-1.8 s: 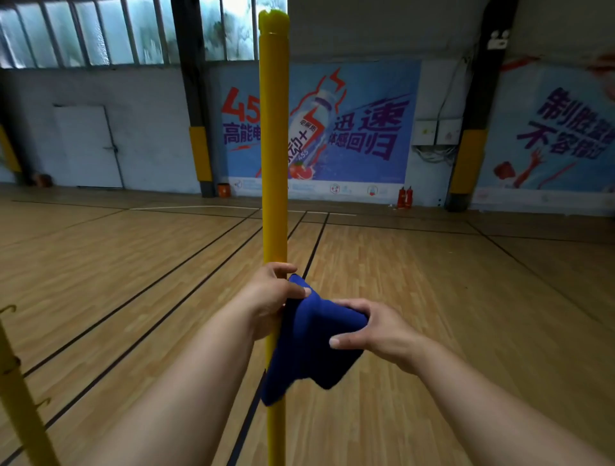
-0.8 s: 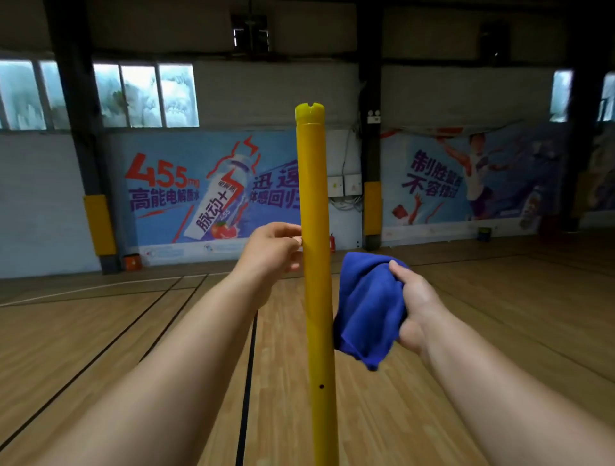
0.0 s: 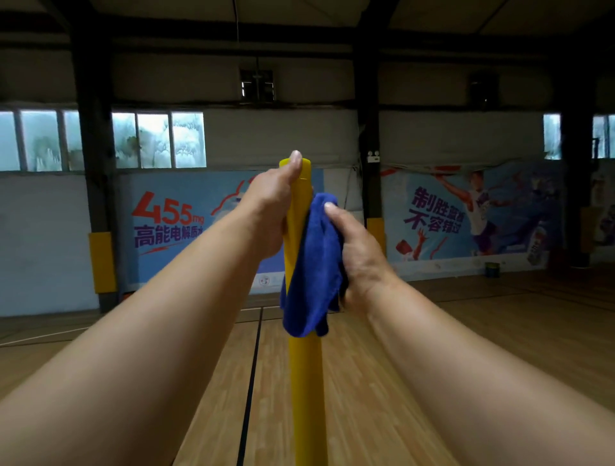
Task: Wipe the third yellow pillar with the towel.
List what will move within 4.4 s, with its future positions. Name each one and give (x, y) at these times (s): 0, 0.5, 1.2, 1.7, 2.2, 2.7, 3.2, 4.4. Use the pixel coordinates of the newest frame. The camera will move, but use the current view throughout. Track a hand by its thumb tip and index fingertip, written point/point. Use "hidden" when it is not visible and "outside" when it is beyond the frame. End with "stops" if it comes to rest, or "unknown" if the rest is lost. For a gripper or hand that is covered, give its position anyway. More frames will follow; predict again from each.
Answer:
blue towel: (313, 269) (313, 263) (306, 313) (306, 259) (304, 312) (304, 263) (301, 341) (297, 358)
left hand: (300, 154)/(310, 178) (314, 167)/(320, 193) (305, 167)/(311, 180) (310, 169)/(317, 188) (301, 168)/(305, 182) (308, 173)/(317, 189) (311, 183)/(309, 193) (313, 208)/(309, 209)
right hand: (319, 204)/(313, 217) (284, 216)/(294, 211) (282, 269)/(297, 252) (281, 219)/(289, 213) (279, 271)/(302, 248) (276, 223)/(299, 204) (275, 297)/(308, 268) (273, 312)/(311, 280)

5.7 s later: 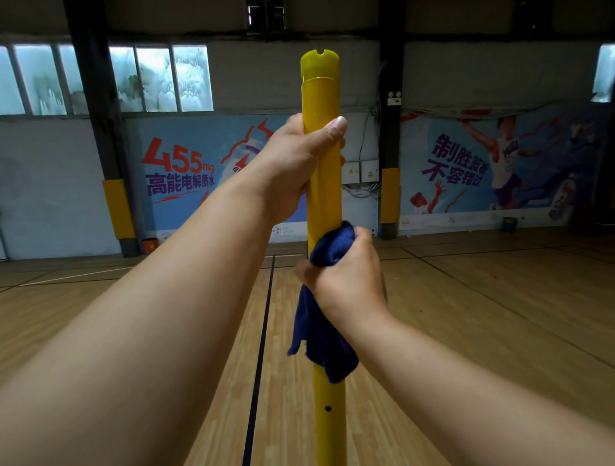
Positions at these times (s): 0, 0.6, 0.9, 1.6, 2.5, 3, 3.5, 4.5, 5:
blue towel: (320, 312) (316, 307) (321, 320) (329, 310) (325, 329) (319, 359) (320, 326) (321, 397) (319, 373)
left hand: (342, 122)/(335, 125) (348, 126)/(328, 121) (354, 179)/(329, 165) (347, 183)/(327, 174) (343, 184)/(325, 172) (341, 184)/(322, 170) (344, 186)/(327, 175) (338, 235)/(330, 229) (337, 238)/(332, 233)
right hand: (295, 264)/(333, 229) (296, 262)/(335, 223) (297, 278)/(337, 240) (298, 261)/(334, 232) (298, 281)/(337, 244) (294, 317)/(334, 274) (293, 277)/(339, 239) (297, 352)/(334, 315) (294, 331)/(332, 293)

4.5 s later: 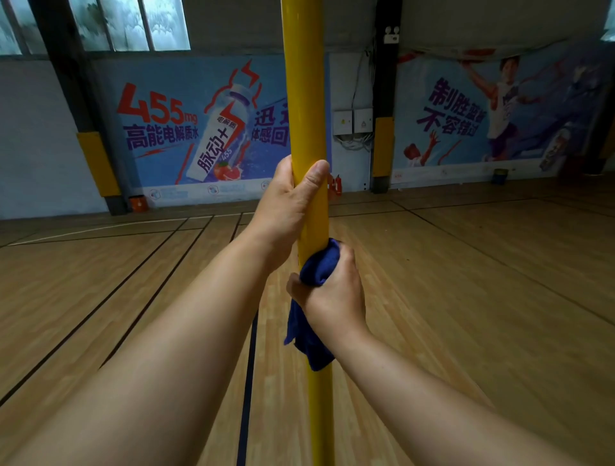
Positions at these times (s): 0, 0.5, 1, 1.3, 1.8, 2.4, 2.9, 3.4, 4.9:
blue towel: (309, 312) (308, 292) (313, 330) (306, 318) (306, 328) (310, 305) (308, 333) (309, 289) (312, 351)
left hand: (324, 160)/(317, 157) (323, 162)/(318, 161) (318, 160)/(316, 163) (312, 162)/(314, 166) (309, 162)/(311, 162) (316, 162)/(317, 162) (309, 162)/(312, 160) (311, 163)/(316, 165) (333, 237)/(322, 232)
right hand: (287, 275)/(321, 243) (284, 256)/(320, 222) (289, 299)/(309, 269) (284, 281)/(310, 250) (287, 300)/(303, 269) (291, 274)/(308, 248) (290, 305)/(304, 276) (288, 260)/(306, 235) (292, 328)/(319, 287)

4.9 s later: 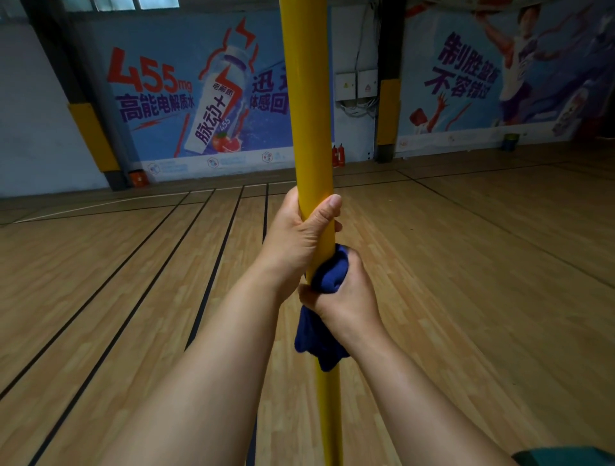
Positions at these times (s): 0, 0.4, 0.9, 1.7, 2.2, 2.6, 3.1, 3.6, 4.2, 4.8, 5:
blue towel: (319, 313) (321, 354) (318, 307) (318, 337) (314, 303) (317, 334) (322, 339) (324, 353) (327, 360) (324, 367) (326, 374)
left hand: (340, 195)/(328, 191) (338, 193)/(327, 190) (335, 193)/(326, 194) (333, 192)/(327, 190) (333, 193)/(326, 190) (335, 209)/(328, 205) (342, 261)/(333, 248) (344, 269)/(336, 257) (346, 276)/(335, 266) stops
right hand: (298, 291)/(325, 250) (300, 328)/(325, 295) (293, 278)/(322, 239) (298, 320)/(329, 284) (294, 285)/(331, 245) (298, 322)/(331, 290) (303, 329)/(334, 291) (307, 343)/(334, 311) (308, 352)/(334, 319) (304, 363)/(331, 328) (307, 371)/(332, 337)

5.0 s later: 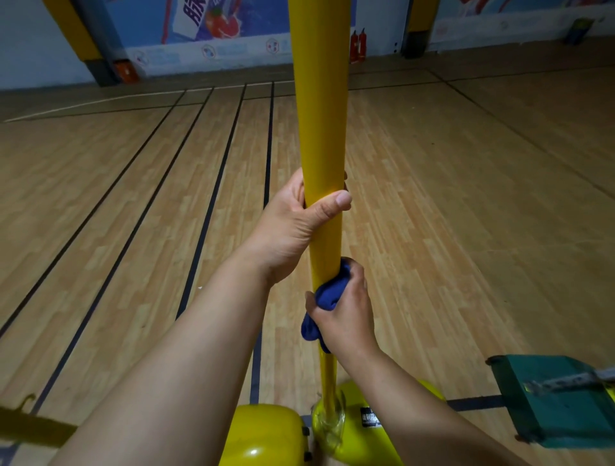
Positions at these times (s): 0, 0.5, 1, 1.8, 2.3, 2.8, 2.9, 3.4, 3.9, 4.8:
blue towel: (325, 298) (324, 263) (326, 299) (335, 292) (334, 320) (336, 308) (333, 317) (333, 325) (332, 317) (334, 323)
left hand: (353, 195)/(344, 178) (352, 200)/(346, 183) (351, 191)/(342, 179) (351, 222)/(332, 209) (348, 249)/(334, 241) (350, 255)/(334, 246) (349, 253)/(331, 243) (350, 253)/(331, 243) (349, 254)/(330, 244) (354, 254)/(345, 246)
right hand: (304, 294)/(334, 260) (301, 265)/(340, 220) (306, 298)/(334, 262) (313, 297)/(344, 257) (319, 329)/(338, 291) (324, 319)/(345, 276) (322, 332)/(341, 287) (322, 337)/(337, 294) (320, 331)/(342, 284) (323, 339)/(343, 288)

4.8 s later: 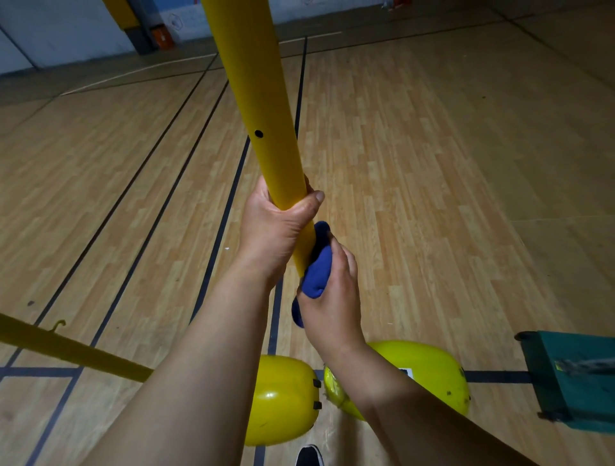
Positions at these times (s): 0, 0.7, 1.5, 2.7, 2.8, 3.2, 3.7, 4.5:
blue towel: (315, 271) (320, 296) (318, 287) (320, 284) (320, 285) (317, 309) (317, 290) (316, 305)
left hand: (326, 192)/(308, 178) (331, 237)/(318, 231) (335, 244)/(319, 241) (325, 237)/(315, 232) (324, 237)/(317, 231) (318, 234)/(318, 224) (320, 230)/(319, 224) (314, 238)/(317, 227)
right hand: (303, 286)/(328, 236) (312, 307)/(324, 269) (312, 288)/(324, 256) (312, 290)/(327, 248) (312, 291)/(328, 250) (312, 298)/(330, 261) (308, 269)/(318, 242) (294, 280)/(335, 246)

